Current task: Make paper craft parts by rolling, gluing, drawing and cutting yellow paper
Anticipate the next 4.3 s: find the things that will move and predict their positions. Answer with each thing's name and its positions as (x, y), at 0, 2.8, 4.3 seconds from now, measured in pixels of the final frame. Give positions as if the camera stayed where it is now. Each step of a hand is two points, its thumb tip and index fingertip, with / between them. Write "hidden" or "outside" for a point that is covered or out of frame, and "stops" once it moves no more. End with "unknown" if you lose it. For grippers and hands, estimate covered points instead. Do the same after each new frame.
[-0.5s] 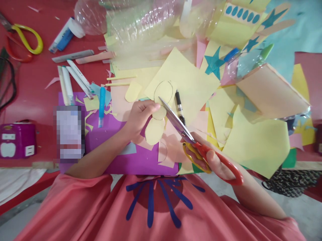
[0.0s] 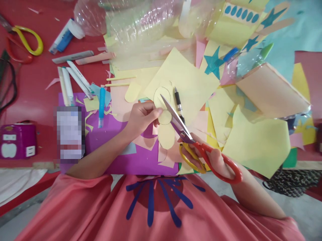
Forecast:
yellow paper cutout of joined ovals: (165, 118) (171, 125) (165, 131)
left hand: (163, 109)/(155, 122) (174, 111)/(160, 126) (173, 114)/(160, 126)
right hand: (216, 151)/(180, 149) (207, 149)/(176, 144) (212, 152)/(180, 147)

